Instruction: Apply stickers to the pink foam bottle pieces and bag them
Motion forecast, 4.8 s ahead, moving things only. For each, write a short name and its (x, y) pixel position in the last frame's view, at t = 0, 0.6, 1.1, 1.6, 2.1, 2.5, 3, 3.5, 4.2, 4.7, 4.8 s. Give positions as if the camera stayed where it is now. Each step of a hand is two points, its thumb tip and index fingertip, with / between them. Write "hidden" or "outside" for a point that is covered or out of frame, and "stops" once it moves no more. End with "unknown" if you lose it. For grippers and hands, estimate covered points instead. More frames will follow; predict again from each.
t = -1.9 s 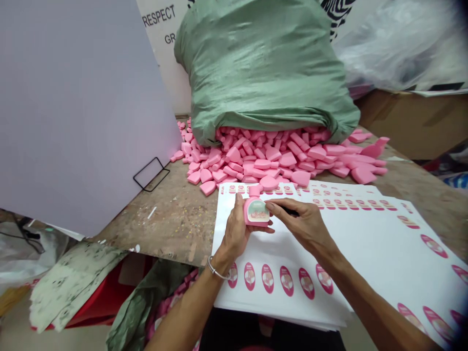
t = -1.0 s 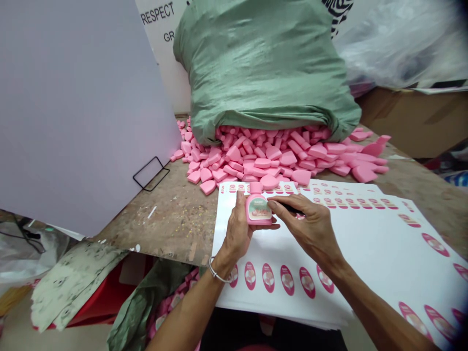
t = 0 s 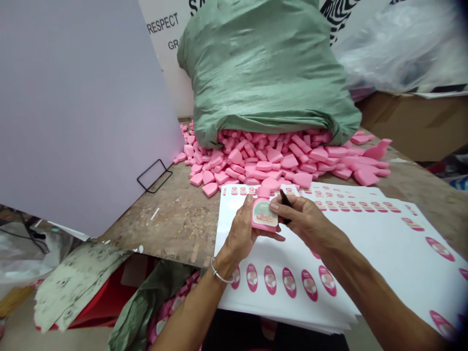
black tweezers: (285, 200) (291, 206) (292, 206) (291, 209) (290, 209) (292, 203) (290, 210) (289, 210) (323, 201) (323, 215) (320, 212)
pink foam bottle: (265, 212) (265, 213) (266, 213) (265, 211) (265, 215) (268, 219) (266, 217) (265, 215) (224, 225) hidden hidden
white sheet with pink oval stickers: (277, 251) (277, 251) (277, 251) (277, 251) (277, 251) (277, 251) (277, 251) (277, 251) (277, 251) (278, 236) (278, 235)
rounded green sticker: (265, 214) (267, 214) (267, 214) (266, 211) (267, 217) (271, 216) (267, 218) (265, 216) (224, 227) hidden hidden
left hand: (251, 193)/(276, 206) (249, 193)/(276, 210) (251, 192)/(277, 211) (277, 218)/(275, 205) (253, 198)/(280, 211) (251, 201)/(281, 216) (247, 198)/(279, 212) (274, 221)/(277, 210) (233, 230)/(233, 220) (236, 206)/(239, 203) (252, 199)/(253, 194)
right hand: (273, 201)/(275, 208) (272, 208)/(277, 214) (273, 209)/(278, 214) (273, 208)/(277, 213) (272, 211)/(276, 215) (275, 206)/(278, 212) (271, 212)/(277, 217) (271, 211)/(276, 218) (295, 206)/(307, 194) (305, 212)/(319, 224) (303, 211)/(317, 225)

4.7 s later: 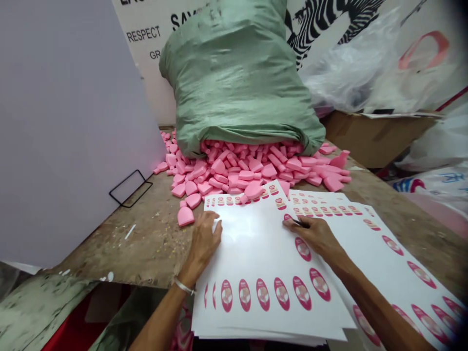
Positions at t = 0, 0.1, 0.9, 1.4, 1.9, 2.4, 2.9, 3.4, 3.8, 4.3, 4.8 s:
black tweezers: (300, 223) (297, 220) (292, 236) (289, 245) (273, 259) (292, 259) (293, 265) (293, 264) (292, 265) (296, 274) (298, 273)
white sheet with pink oval stickers: (260, 251) (259, 250) (327, 257) (361, 260) stops
pink foam bottle: (252, 192) (252, 192) (225, 238) (264, 270) (258, 258) (263, 269) stops
left hand: (219, 219)/(222, 215) (235, 210)/(235, 205) (219, 242)/(220, 226) (253, 272)/(253, 256) (260, 247)/(260, 236) (272, 260)/(265, 259) (267, 255)/(264, 254) stops

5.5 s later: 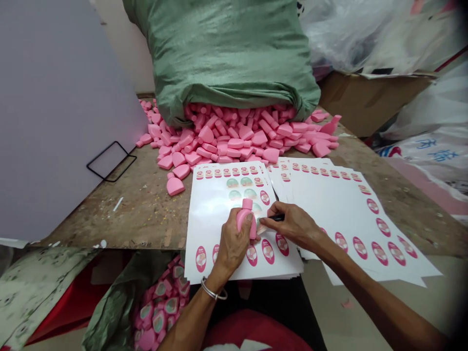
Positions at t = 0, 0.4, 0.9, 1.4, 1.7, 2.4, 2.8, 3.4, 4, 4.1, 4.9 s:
black tweezers: (276, 217) (291, 214) (275, 220) (277, 212) (266, 190) (270, 191) (256, 219) (256, 225) (256, 222) (255, 223) (208, 179)
pink foam bottle: (246, 220) (241, 216) (242, 212) (238, 210) (233, 224) (153, 211) stops
pink foam bottle: (271, 155) (271, 155) (271, 155) (271, 155) (271, 155) (251, 185) (225, 223) (217, 219) (229, 225) (228, 225) (169, 226)
rounded green sticker: (260, 226) (263, 210) (245, 215) (240, 212) (235, 227) (154, 211) stops
rounded green sticker: hidden hidden hidden hidden hidden (243, 227) (243, 227) (239, 229) (230, 229) (228, 228) (172, 227)
left hand: (252, 213)/(251, 214) (226, 204)/(248, 208) (230, 207)/(242, 206) (250, 213)/(248, 204) (239, 224)/(239, 217) (200, 195)/(191, 187) (227, 215)/(228, 221) (217, 214)/(222, 214) (212, 215)/(226, 211) (214, 217)/(225, 211) (178, 226)/(177, 219)
right hand: (263, 219)/(272, 223) (275, 211)/(276, 211) (257, 216)/(255, 209) (255, 213)/(264, 198) (253, 193)/(258, 176) (252, 198)/(260, 185) (255, 218)/(255, 219) (251, 226)/(257, 225) (241, 222)/(238, 216) (241, 223)/(238, 217) (195, 192)/(205, 182)

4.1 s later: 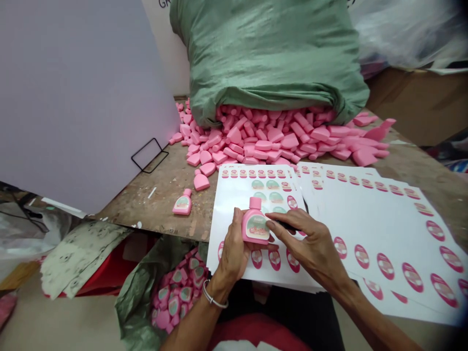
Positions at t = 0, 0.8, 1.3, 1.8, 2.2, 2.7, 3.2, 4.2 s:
black tweezers: (285, 225) (236, 178) (218, 187) (277, 195) (283, 196) (199, 205) (211, 239) (301, 210)
pink foam bottle: (256, 223) (198, 217) (189, 203) (189, 203) (189, 203) (177, 218) hidden hidden
pink foam bottle: (201, 181) (201, 181) (201, 182) (187, 192) (162, 202) (162, 202) hidden hidden
pink foam bottle: (208, 169) (208, 169) (208, 169) (208, 169) (207, 166) (174, 179) (168, 232) (263, 210)
rounded green sticker: (257, 226) (200, 218) hidden hidden hidden (179, 216) hidden hidden
left hand: (242, 214)/(251, 211) (205, 219)/(203, 212) (190, 191)/(192, 186) (196, 193)/(191, 189) (214, 168)/(209, 163) (181, 180)/(175, 179) (178, 230)/(170, 225) (276, 203)/(266, 203)
right hand: (270, 224)/(267, 217) (223, 188)/(232, 180) (204, 176)/(210, 191) (262, 193)/(259, 197) (268, 198)/(265, 200) (199, 213)/(200, 203) (216, 244)/(214, 244) (296, 208)/(295, 210)

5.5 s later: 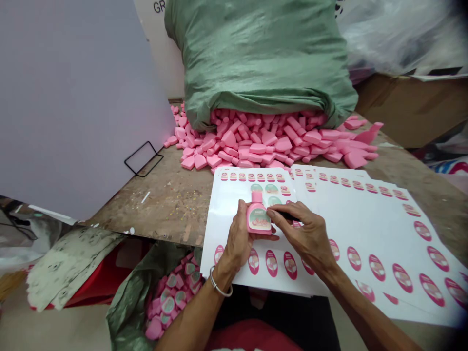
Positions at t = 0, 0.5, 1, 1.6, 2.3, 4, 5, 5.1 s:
black tweezers: (286, 214) (285, 203) (271, 148) (276, 206) (281, 214) (274, 155) (274, 201) (273, 203)
left hand: (242, 200)/(266, 206) (273, 222)/(270, 210) (185, 269)/(189, 245) (256, 213)/(254, 215) (252, 208)/(252, 210) unknown
right hand: (270, 213)/(269, 211) (264, 214)/(273, 194) (265, 148)/(269, 147) (272, 204)/(272, 205) (271, 211)/(277, 213) (262, 161)/(275, 155) (268, 200)/(269, 203) (267, 201)/(269, 205)

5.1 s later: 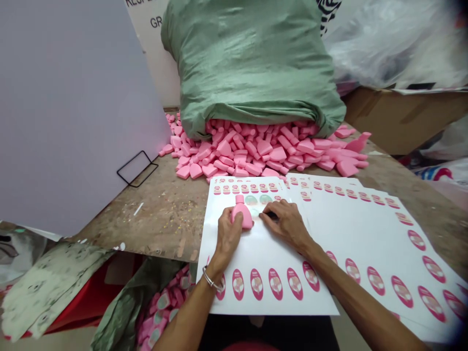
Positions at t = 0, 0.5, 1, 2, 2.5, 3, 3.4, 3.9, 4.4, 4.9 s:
black tweezers: (270, 214) (271, 211) (270, 209) (265, 207) (271, 205) (278, 207) (267, 211) (259, 212) (273, 196) (287, 174)
pink foam bottle: (241, 214) (241, 212) (236, 211) (238, 211) (238, 212) (235, 212) (240, 214) (240, 216) (243, 220) (189, 208)
rounded green sticker: (254, 214) (254, 214) (254, 214) (254, 214) (254, 214) (259, 208) (244, 214) (240, 218) (243, 221) (188, 209)
left hand: (245, 211)/(241, 210) (242, 207)/(240, 207) (234, 206)/(236, 206) (238, 206)/(238, 207) (237, 206)/(238, 208) (236, 207)/(239, 207) (225, 203)/(244, 205) (228, 207)/(244, 208) (246, 219)/(251, 214) (195, 204)/(196, 205)
right hand: (263, 213)/(265, 216) (265, 210)/(266, 212) (263, 210)/(267, 209) (263, 207)/(264, 209) (264, 205)/(267, 205) (262, 207)/(269, 209) (248, 213)/(251, 207) (245, 215)/(249, 209) (263, 204)/(266, 183) (280, 178)/(282, 175)

